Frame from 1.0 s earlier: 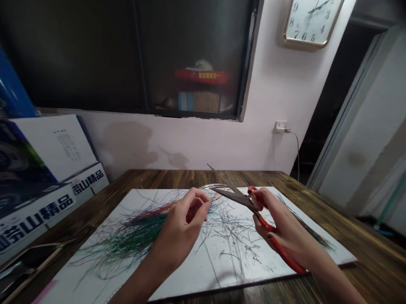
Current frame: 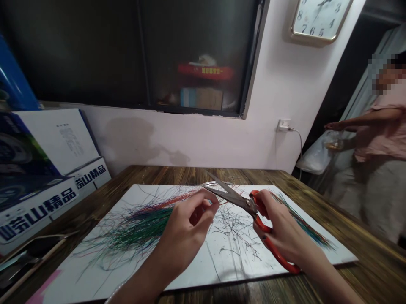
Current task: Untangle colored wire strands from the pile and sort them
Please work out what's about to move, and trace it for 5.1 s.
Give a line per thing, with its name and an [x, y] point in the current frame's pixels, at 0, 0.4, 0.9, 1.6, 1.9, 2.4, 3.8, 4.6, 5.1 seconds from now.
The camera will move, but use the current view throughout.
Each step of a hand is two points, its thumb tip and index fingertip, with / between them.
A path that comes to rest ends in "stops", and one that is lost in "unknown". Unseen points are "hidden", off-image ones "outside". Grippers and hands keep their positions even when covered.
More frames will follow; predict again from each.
left hand: [217, 205]/[216, 214] [213, 202]/[215, 206] [215, 203]/[217, 208] [215, 204]/[217, 207] [216, 204]/[217, 208] [216, 202]/[216, 210] [214, 206]/[213, 211] [213, 206]/[214, 206] [214, 207]/[214, 210]
right hand: [261, 223]/[259, 214] [256, 219]/[254, 211] [256, 221]/[254, 212] [254, 219]/[252, 211] [254, 214]/[258, 210] [262, 215]/[258, 200] [260, 216]/[257, 204] [260, 212]/[258, 202] [260, 211]/[258, 202]

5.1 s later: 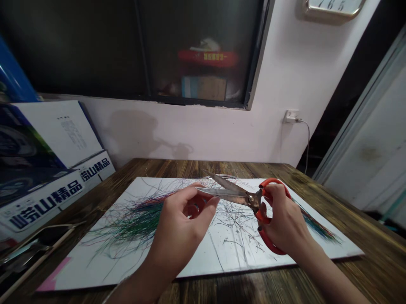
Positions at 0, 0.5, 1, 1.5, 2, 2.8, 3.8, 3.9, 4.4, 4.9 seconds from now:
small bunch of orange-red wire strands: [211, 199] [210, 201] [210, 203] [212, 205] [212, 206] [213, 203] [212, 206] stops
left hand: [217, 200]/[217, 204] [217, 202]/[218, 198] [216, 206]/[218, 202] [218, 207]/[220, 212] [217, 207]/[221, 210] [219, 205]/[221, 208] [218, 208]/[221, 213] stops
right hand: [265, 205]/[263, 196] [264, 205]/[262, 197] [265, 206]/[263, 195] [268, 206]/[265, 192] [267, 208]/[264, 196] [266, 213]/[263, 202] stops

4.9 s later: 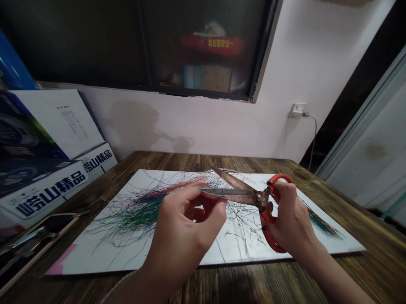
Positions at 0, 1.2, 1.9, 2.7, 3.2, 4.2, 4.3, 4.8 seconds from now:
red-handled scissors: [261, 199] [260, 203] [263, 203] [263, 203] [284, 203] [269, 208] [269, 207] [272, 209]
small bunch of orange-red wire strands: [218, 200] [217, 197] [217, 200] [217, 198] [212, 183] [215, 189] stops
left hand: [223, 201]/[229, 206] [223, 200]/[224, 205] [217, 203]/[222, 206] [224, 200]/[227, 204] [220, 185]/[212, 181] [220, 190]/[229, 190] [221, 192]/[232, 192] [222, 195]/[231, 189]
right hand: [270, 206]/[269, 189] [268, 213]/[268, 202] [269, 207]/[270, 193] [269, 208]/[270, 195] [267, 216]/[274, 224] [271, 226]/[269, 213] [272, 223]/[269, 208] [274, 221]/[272, 207]

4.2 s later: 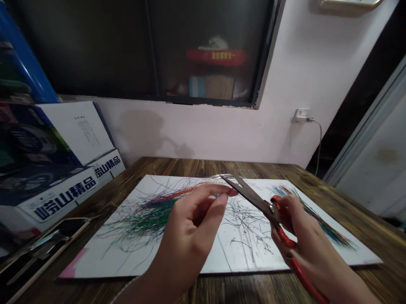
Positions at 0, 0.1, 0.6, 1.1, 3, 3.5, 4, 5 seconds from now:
red-handled scissors: [275, 215] [275, 214] [278, 216] [278, 217] [330, 214] [366, 242] [372, 244] [381, 250]
small bunch of orange-red wire strands: [222, 194] [222, 194] [224, 197] [224, 196] [194, 234] [224, 223] [240, 226] [265, 247]
left hand: [226, 196]/[235, 196] [228, 198]/[238, 198] [229, 200]/[237, 195] [227, 201]/[237, 196] [226, 195]/[235, 199] [230, 195]/[232, 192] [245, 198]/[239, 196] [266, 269]/[262, 260]
right hand: [277, 232]/[275, 219] [279, 229]/[275, 214] [281, 228]/[278, 213] [284, 233]/[277, 212] [330, 217]/[344, 221] [381, 247]/[389, 254] [383, 237]/[387, 243] [260, 257]/[261, 239]

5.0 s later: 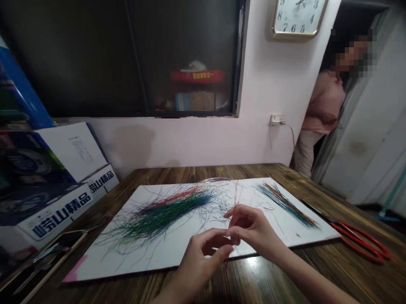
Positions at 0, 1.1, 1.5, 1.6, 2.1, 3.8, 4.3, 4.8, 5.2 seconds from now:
red-handled scissors: [343, 230] [343, 230] [343, 230] [343, 230] [343, 230] hidden hidden [297, 230] [237, 223]
small bunch of orange-red wire strands: [231, 228] [221, 243] [221, 249] [221, 249] [221, 248] [220, 243] [214, 241] [213, 244] [210, 242]
left hand: [230, 243]/[231, 239] [226, 263]/[216, 275] [225, 269]/[216, 279] [224, 269]/[216, 279] [225, 270]/[219, 280] [216, 251]/[222, 256] [212, 243]/[219, 262] [212, 244]/[213, 271] [208, 240]/[209, 266]
right hand: [225, 234]/[228, 222] [222, 248]/[227, 240] [221, 251]/[219, 241] [221, 251]/[220, 246] [221, 250]/[227, 248] unknown

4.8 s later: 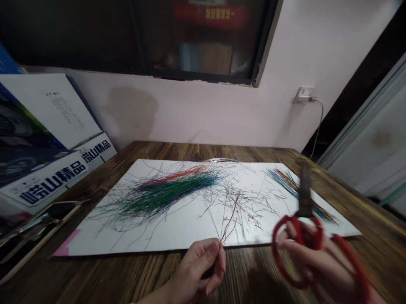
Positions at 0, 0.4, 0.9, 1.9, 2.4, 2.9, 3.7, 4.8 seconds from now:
red-handled scissors: [307, 220] [239, 206] [238, 206] [244, 211] [237, 224] [225, 241] [229, 245] [230, 244]
small bunch of orange-red wire strands: [223, 239] [220, 236] [221, 240] [219, 240] [194, 213] [182, 208] [183, 210] [183, 211]
left hand: [222, 240]/[223, 271] [218, 235]/[218, 264] [222, 237]/[222, 268] [225, 244]/[220, 256] [201, 217]/[196, 228] [190, 209]/[187, 218] [191, 211]/[188, 219] [192, 211]/[188, 219]
right hand: [266, 244]/[270, 249] [222, 238]/[225, 237] [226, 244]/[224, 247] [223, 248]/[227, 242] [231, 239]/[228, 261] [228, 294]/[224, 275] [239, 278]/[233, 275] [239, 279]/[232, 271]

